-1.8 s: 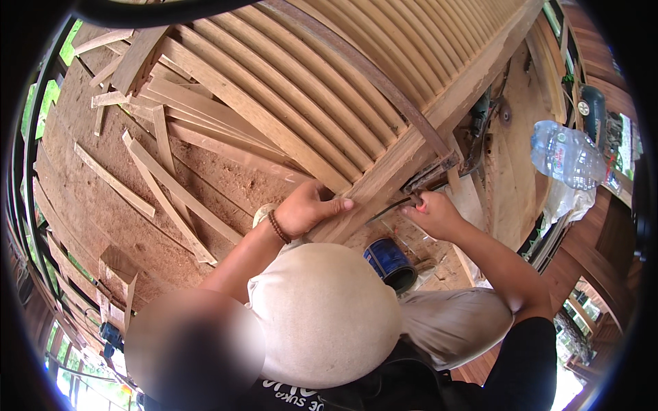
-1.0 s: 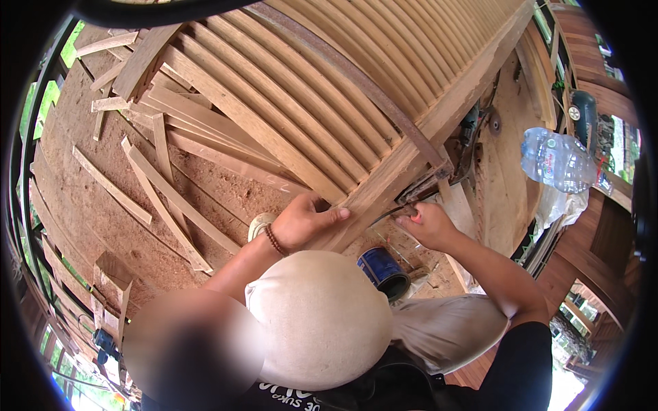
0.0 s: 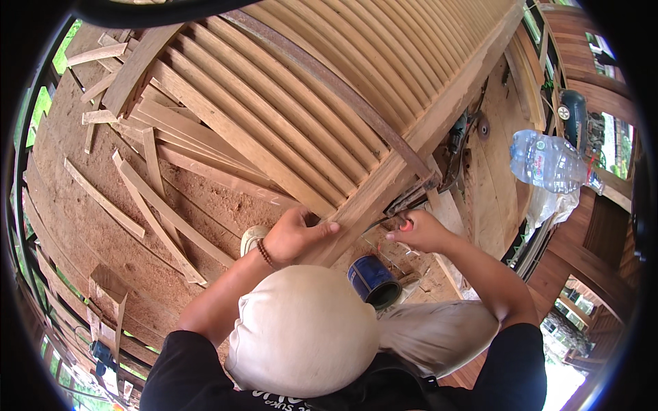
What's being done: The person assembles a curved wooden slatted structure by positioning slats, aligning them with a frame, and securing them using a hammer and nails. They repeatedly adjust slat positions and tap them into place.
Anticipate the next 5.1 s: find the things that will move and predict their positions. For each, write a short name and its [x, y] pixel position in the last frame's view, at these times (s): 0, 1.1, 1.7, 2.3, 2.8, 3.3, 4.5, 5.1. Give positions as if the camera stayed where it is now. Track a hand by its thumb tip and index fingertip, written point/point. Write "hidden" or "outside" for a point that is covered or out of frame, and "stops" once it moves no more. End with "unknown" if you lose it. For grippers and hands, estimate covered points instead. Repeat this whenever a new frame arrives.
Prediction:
long metal bar clamp with pink and black handle: [362, 107] [374, 121] [368, 114] [363, 110] [363, 110] [363, 110] [371, 110] [372, 110]
left hand: [339, 227]/[330, 225] [339, 239]/[330, 241] [334, 209]/[336, 208] [334, 211]/[337, 207] [334, 217]/[333, 212] [338, 216]/[337, 209] [329, 196]/[325, 214] [333, 191]/[333, 203]
right hand: [389, 235]/[404, 236] [396, 238]/[404, 236] [389, 234]/[404, 232] [363, 189]/[367, 184] [358, 184]/[364, 186] [401, 215]/[406, 213] [397, 235]/[408, 234] [397, 234]/[408, 233]

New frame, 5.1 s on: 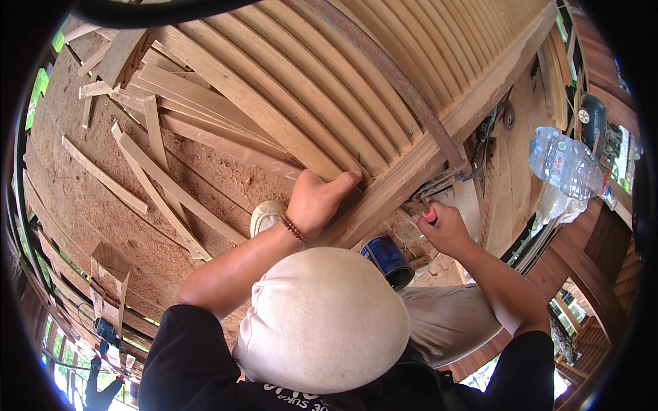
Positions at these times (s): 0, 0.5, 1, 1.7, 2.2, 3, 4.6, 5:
left hand: [358, 170]/[356, 183] [358, 171]/[358, 185] [362, 177]/[355, 196] [362, 179]/[352, 196] [362, 179]/[347, 202] [361, 183]/[356, 186] [352, 192]/[352, 192] [351, 188]/[351, 189]

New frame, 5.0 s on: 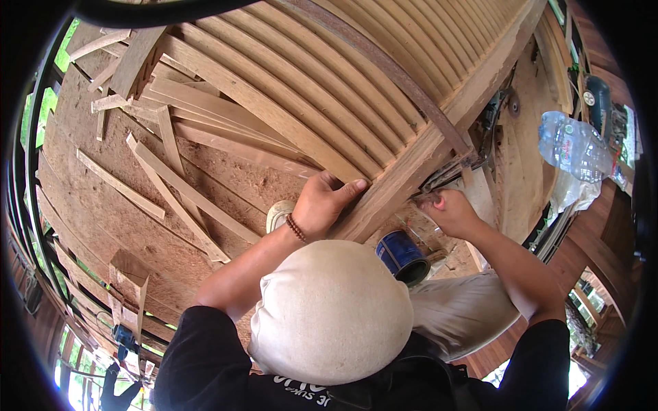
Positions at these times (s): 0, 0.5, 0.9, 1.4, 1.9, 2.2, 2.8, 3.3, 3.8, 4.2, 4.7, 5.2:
long metal bar clamp with pink and black handle: [408, 86] [407, 84] [405, 84] [405, 85] [406, 85] [404, 85] [405, 85] [403, 84] [401, 85] [402, 88] [401, 88] [364, 60]
left hand: [361, 182]/[361, 184] [364, 181]/[361, 178] [370, 170]/[369, 167] [365, 171]/[365, 170] [364, 171]/[364, 179] [360, 176]/[357, 182] [358, 162]/[354, 164] [359, 154]/[358, 161] [364, 144]/[368, 136] [367, 152]/[377, 144] [367, 151]/[378, 144] [284, 141]/[287, 139]
right hand: [420, 208]/[431, 209] [420, 210]/[431, 211] [420, 209]/[431, 210] [420, 210]/[432, 211] [420, 210]/[434, 212] [421, 211]/[434, 213] [420, 210]/[436, 212] [420, 210]/[436, 211] [416, 205]/[430, 205] [415, 204]/[431, 204] [416, 203]/[432, 202] [461, 228]/[463, 226]

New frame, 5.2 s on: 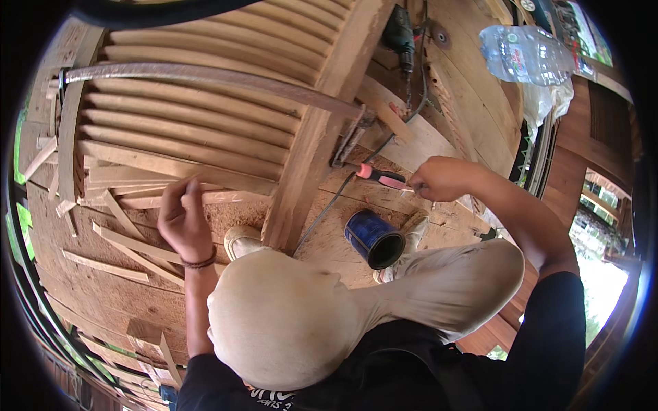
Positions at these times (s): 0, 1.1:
left hand: [192, 183]/[194, 181] [172, 228]/[150, 237]
right hand: [419, 187]/[421, 183] [393, 126]/[397, 104]

